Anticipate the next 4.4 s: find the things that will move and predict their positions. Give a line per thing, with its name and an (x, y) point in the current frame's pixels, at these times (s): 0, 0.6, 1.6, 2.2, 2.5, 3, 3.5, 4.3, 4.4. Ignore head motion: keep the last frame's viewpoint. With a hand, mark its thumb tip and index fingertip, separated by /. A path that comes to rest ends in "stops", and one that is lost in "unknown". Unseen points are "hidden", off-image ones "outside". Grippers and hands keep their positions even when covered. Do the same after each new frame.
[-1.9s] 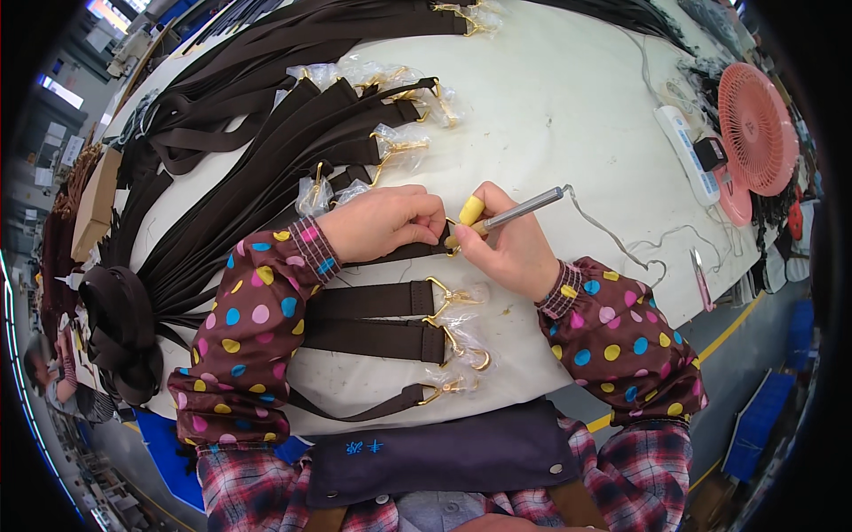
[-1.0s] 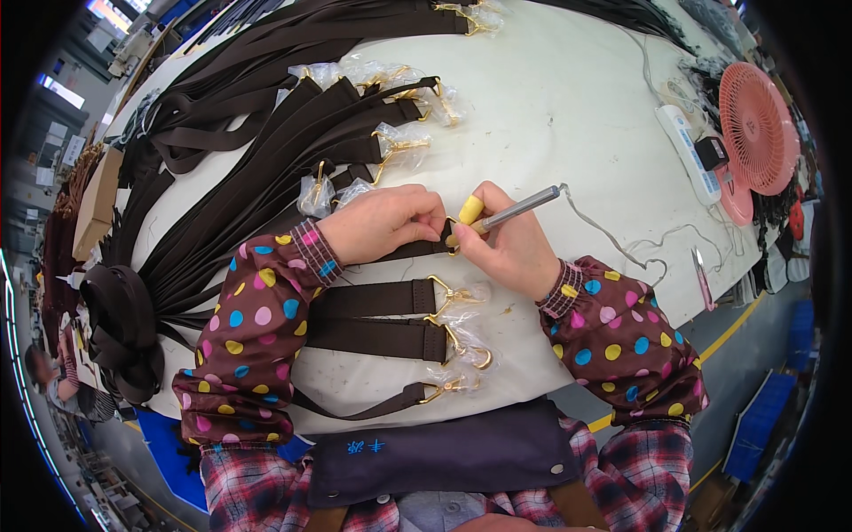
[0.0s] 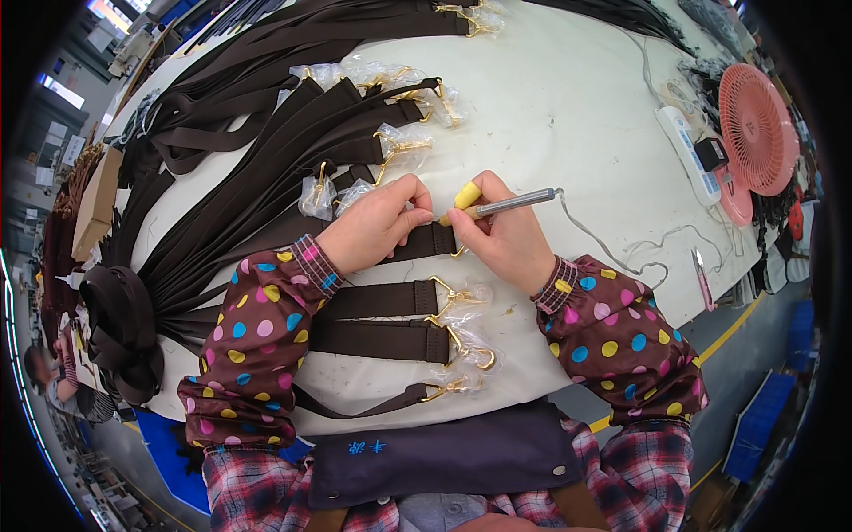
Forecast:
corded silver heat pen: (501, 206) (522, 201) (516, 209) (509, 209) (506, 209) (516, 211) (510, 222) stops
left hand: (426, 217)/(420, 213) (438, 235)/(426, 215) (429, 205)/(423, 210) (430, 206)/(424, 210) (431, 207)/(423, 210) (420, 219)/(411, 213) (407, 255)/(407, 240) unknown
right hand: (449, 215)/(467, 209) (467, 203)/(484, 200) (461, 217)/(478, 211) (457, 217)/(476, 209) (460, 216)/(474, 210) (459, 221)/(475, 214) (454, 241)/(469, 229) stops

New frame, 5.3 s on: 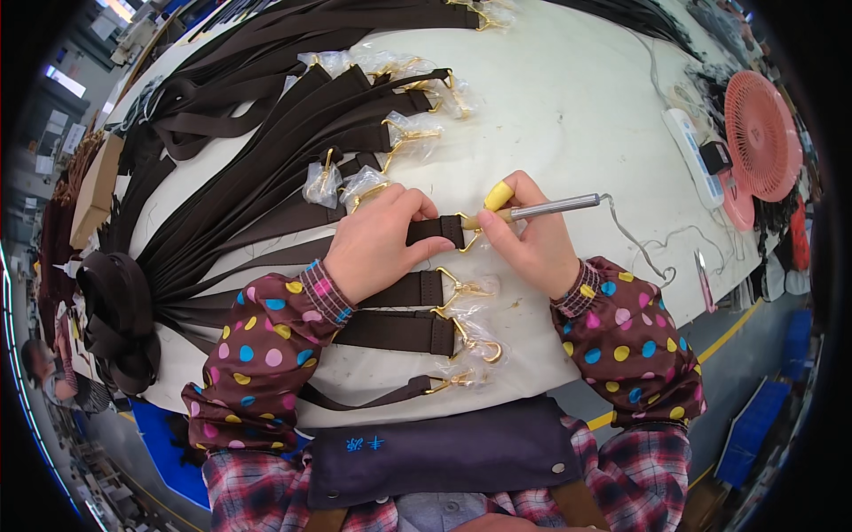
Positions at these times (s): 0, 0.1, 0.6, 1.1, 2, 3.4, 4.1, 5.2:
corded silver heat pen: (532, 211) (534, 220) (512, 247) (516, 241) (515, 268) (576, 206) (565, 212) (564, 205)
brown strap with gold clasp: (426, 231) (427, 230) (426, 232) (427, 233) (406, 288) (46, 218) hidden hidden
small bunch of brown straps with gold clasps: (378, 326) (378, 326) (378, 326) (378, 326) (374, 329) (56, 240) hidden hidden
left hand: (440, 245)/(425, 216) (437, 242)/(426, 214) (437, 243)/(425, 218) (427, 239)/(430, 217) (382, 376)/(403, 275) (60, 260)/(34, 234) (320, 278)/(286, 232) (252, 252)/(258, 226)
right hand: (478, 219)/(488, 211) (481, 218)/(486, 207) (481, 248)/(485, 220) (483, 240)/(487, 215) (482, 266)/(483, 250) (541, 184)/(542, 177) (533, 191)/(532, 185) (536, 184)/(535, 173)

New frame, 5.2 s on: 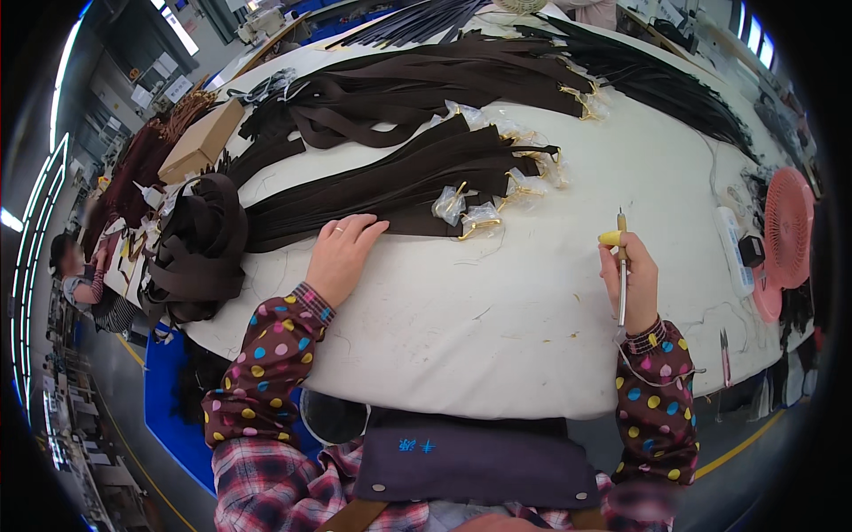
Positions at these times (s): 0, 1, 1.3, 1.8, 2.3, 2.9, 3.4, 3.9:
corded silver heat pen: (623, 270) (614, 279) (612, 279) (561, 248) (593, 288) (609, 279) (598, 272) (604, 282)
brown strap with gold clasp: hidden (490, 246) (490, 246) (487, 272) (490, 257) stops
brown strap with plastic-wrapped gold clasp: hidden (384, 218) (392, 221) (418, 215) (397, 217) (457, 229) (451, 190) (410, 203)
left hand: (366, 242)/(381, 223) (483, 186)/(483, 200) (481, 231)/(510, 230) (486, 253)/(504, 243) (491, 239)/(493, 221) (480, 205)/(489, 192) (479, 175)/(485, 165) (490, 239)/(494, 234)
right hand: (605, 250)/(606, 241) (595, 257)/(595, 252) (595, 259)/(592, 254) (546, 251)/(538, 224) (565, 287)/(579, 271) (576, 269)/(590, 259) (570, 268)/(585, 252) (571, 275)/(585, 266)

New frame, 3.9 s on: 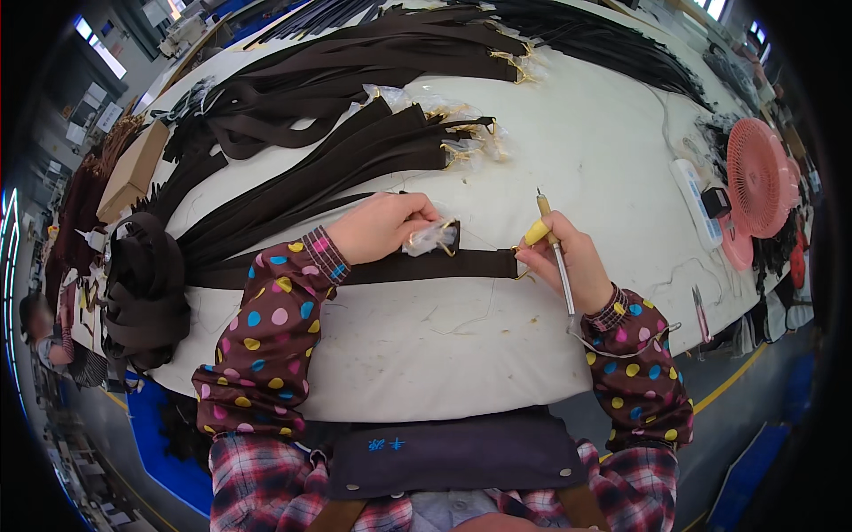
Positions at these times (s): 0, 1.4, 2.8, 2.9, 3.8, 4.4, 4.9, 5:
corded silver heat pen: (558, 255) (577, 242) (554, 242) stops
brown strap with gold clasp: (410, 267) (524, 248) (510, 251) (511, 251) (513, 251) (513, 251) (499, 260) (498, 261)
brown strap with plastic-wrapped gold clasp: (333, 205) (382, 234) stops
left hand: (425, 227)/(429, 221) (484, 278)/(480, 267) (483, 266)/(477, 256) (483, 266)/(477, 256) (481, 265)/(475, 255) (474, 280)/(475, 265) (480, 272)/(481, 263) (481, 268)/(480, 260)
right hand: (520, 253)/(534, 241) (533, 237)/(524, 232) (508, 260)/(524, 252) stops

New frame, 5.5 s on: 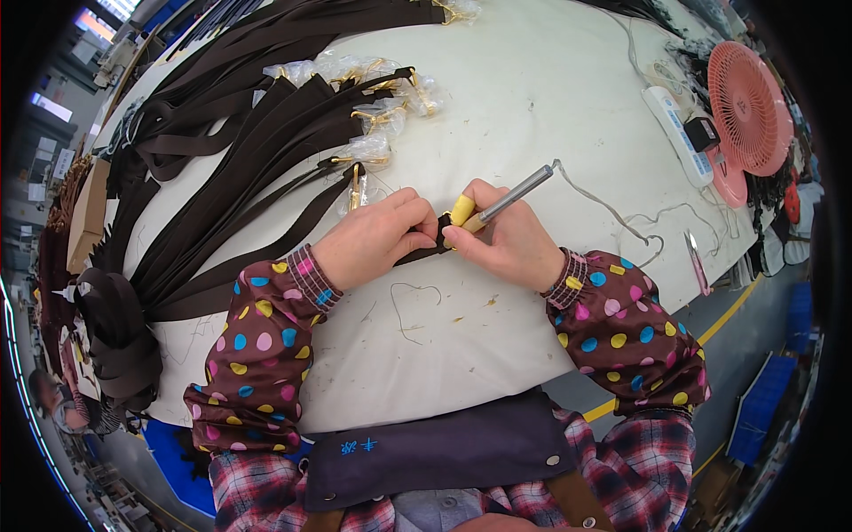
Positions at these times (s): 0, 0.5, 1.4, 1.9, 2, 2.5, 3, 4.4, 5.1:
corded silver heat pen: (502, 203) (513, 197) (507, 200) (505, 199) (505, 198) (505, 198) (502, 199) (527, 190) (508, 198)
brown strap with gold clasp: (419, 254) (422, 248) (421, 248) (418, 249) (419, 249) (421, 249) (425, 248) (416, 242) (426, 235)
left hand: (429, 244)/(425, 233) (425, 221)/(418, 220) (422, 221)/(417, 211) (417, 227)/(414, 217) (418, 228)/(413, 217) (421, 221)/(414, 220) (424, 217)/(418, 218) (408, 248)/(392, 226) (416, 261)/(406, 244)
right hand: (449, 232)/(467, 222) (452, 217)/(474, 206) (450, 217)/(471, 208) unknown

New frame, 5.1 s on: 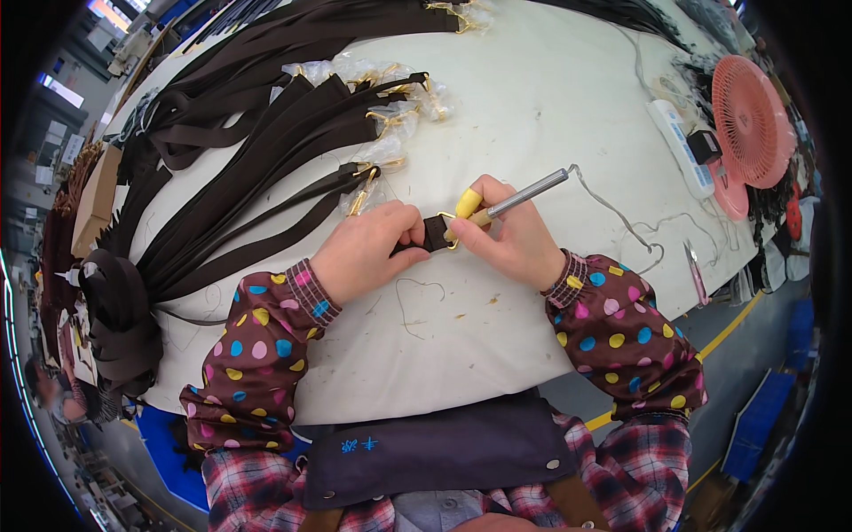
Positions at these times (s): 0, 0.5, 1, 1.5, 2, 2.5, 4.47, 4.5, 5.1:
corded silver heat pen: (513, 201) (506, 215) (502, 216) (517, 190) (504, 197) (502, 197) (495, 196) (495, 197) (509, 201)
brown strap with gold clasp: (431, 234) (425, 252) (426, 250) (428, 243) (426, 248) (427, 247) (411, 253) (411, 253) (423, 255)
left hand: (420, 260)/(411, 242) (421, 247)/(410, 241) (419, 245)/(409, 240) (437, 235)/(424, 222) (426, 215)/(417, 219) (425, 214)/(419, 217) (410, 200)/(405, 202) (410, 200)/(404, 202) (429, 253)/(433, 241)
right hand: (452, 226)/(466, 219) (448, 241)/(466, 230) (448, 240)/(467, 231) (462, 206)/(477, 201) (448, 216)/(464, 208) (444, 216)/(464, 206) (443, 213)/(460, 206) (443, 213)/(460, 205) (451, 232)/(468, 220)

